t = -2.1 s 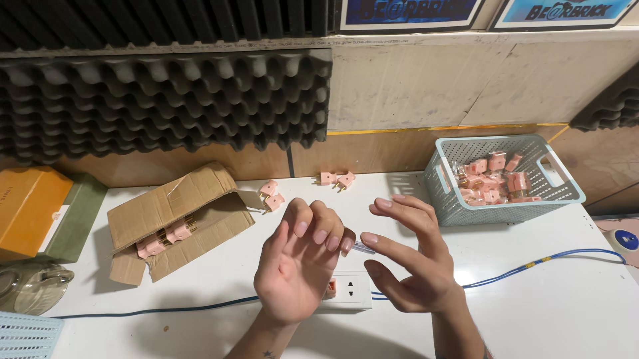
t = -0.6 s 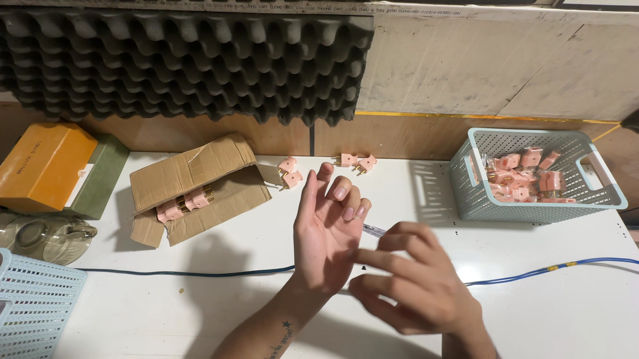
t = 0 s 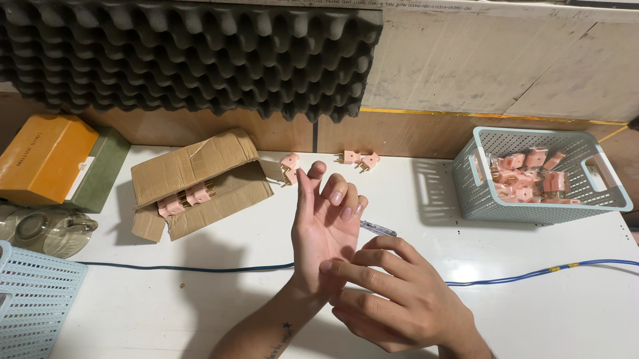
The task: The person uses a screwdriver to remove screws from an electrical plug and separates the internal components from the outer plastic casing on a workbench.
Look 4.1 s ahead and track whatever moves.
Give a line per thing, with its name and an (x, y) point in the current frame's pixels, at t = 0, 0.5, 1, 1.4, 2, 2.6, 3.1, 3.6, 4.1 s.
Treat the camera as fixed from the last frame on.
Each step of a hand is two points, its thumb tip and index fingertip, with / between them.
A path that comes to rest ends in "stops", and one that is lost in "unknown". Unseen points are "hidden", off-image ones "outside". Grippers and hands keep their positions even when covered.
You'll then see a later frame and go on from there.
left hand: (301, 173)/(322, 174) (310, 178)/(322, 177) (358, 237)/(330, 184) (363, 244)/(334, 190) (365, 235)/(331, 200) (394, 222)/(414, 209) (396, 223)/(406, 228) (422, 242)/(427, 210) (428, 255)/(433, 227)
right hand: (337, 306)/(339, 293) (350, 304)/(349, 293) (465, 265)/(466, 310) (451, 258)/(462, 304) (452, 313)/(434, 342) (457, 294)/(437, 319) (500, 218)/(478, 228) (455, 230)/(452, 227) (435, 252)/(429, 230)

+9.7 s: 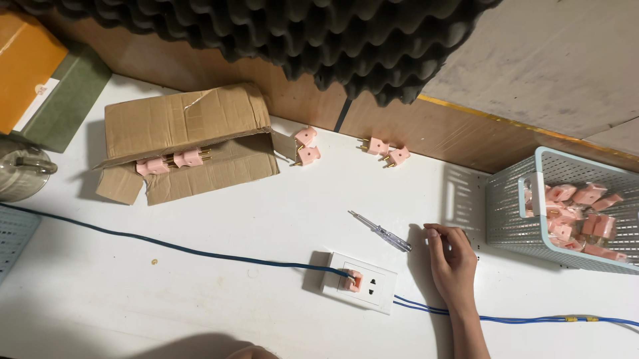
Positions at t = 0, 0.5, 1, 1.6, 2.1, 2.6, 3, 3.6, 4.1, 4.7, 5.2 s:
pink plug wired to a dark blue cord: (353, 281) (353, 281) (353, 281) (353, 282) (355, 274) (354, 280) (378, 286) (379, 280) (375, 286) stops
right hand: (434, 233)/(425, 230) (434, 232)/(427, 227) (440, 235)/(434, 228) (349, 311)/(360, 280) (349, 291)/(355, 271) (349, 292)/(358, 273) (371, 293)/(378, 277) (372, 291)/(377, 270) (377, 306)/(384, 273) (394, 243)/(395, 233) (393, 246)/(397, 234)

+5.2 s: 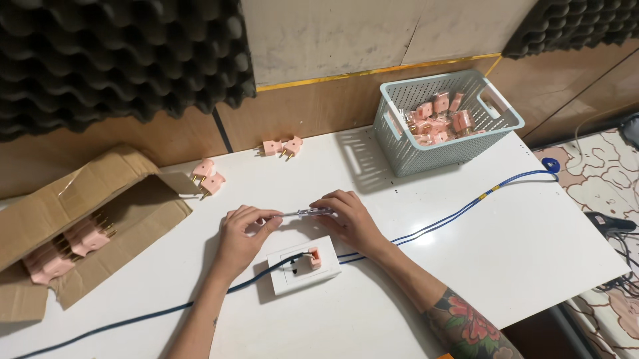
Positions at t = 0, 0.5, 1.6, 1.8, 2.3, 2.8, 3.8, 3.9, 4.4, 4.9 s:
right hand: (316, 216)/(312, 205) (316, 216)/(312, 200) (319, 220)/(316, 210) (319, 220)/(318, 213) (321, 222)/(324, 216) (318, 221)/(315, 210) stops

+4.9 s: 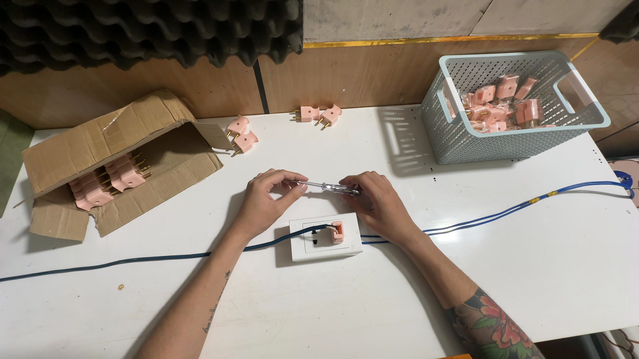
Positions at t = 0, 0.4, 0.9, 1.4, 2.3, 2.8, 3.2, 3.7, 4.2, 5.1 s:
left hand: (304, 188)/(306, 181) (306, 190)/(306, 182) (303, 185)/(306, 175) (298, 180)/(295, 157) (293, 184)/(280, 147) (295, 181)/(286, 152) (296, 182)/(287, 154) (296, 186)/(288, 158) (295, 186)/(293, 173) (305, 181)/(307, 182)

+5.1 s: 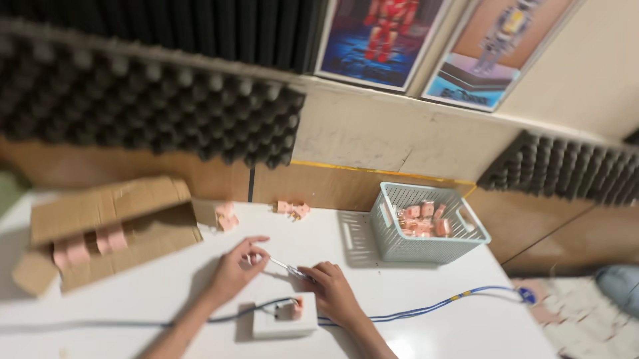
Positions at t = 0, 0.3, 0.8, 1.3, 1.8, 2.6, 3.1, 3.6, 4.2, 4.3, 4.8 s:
clear-handled tester screwdriver: (290, 268) (286, 270) (271, 268) (277, 271) (284, 276) (288, 266) stops
left hand: (265, 259)/(266, 260) (260, 261)/(264, 244) (240, 250)/(247, 237) (217, 249)/(231, 229) (256, 268)/(261, 250) (264, 268)/(267, 252) (271, 342)/(278, 296) (271, 334)/(274, 295) (266, 328)/(271, 290) stops
right hand: (302, 283)/(297, 270) (299, 284)/(291, 271) (282, 273)/(282, 264) (282, 268)/(284, 269) (297, 292)/(294, 275) (308, 275)/(304, 263) (321, 272)/(318, 259) (285, 316)/(286, 294) (284, 309)/(285, 299) stops

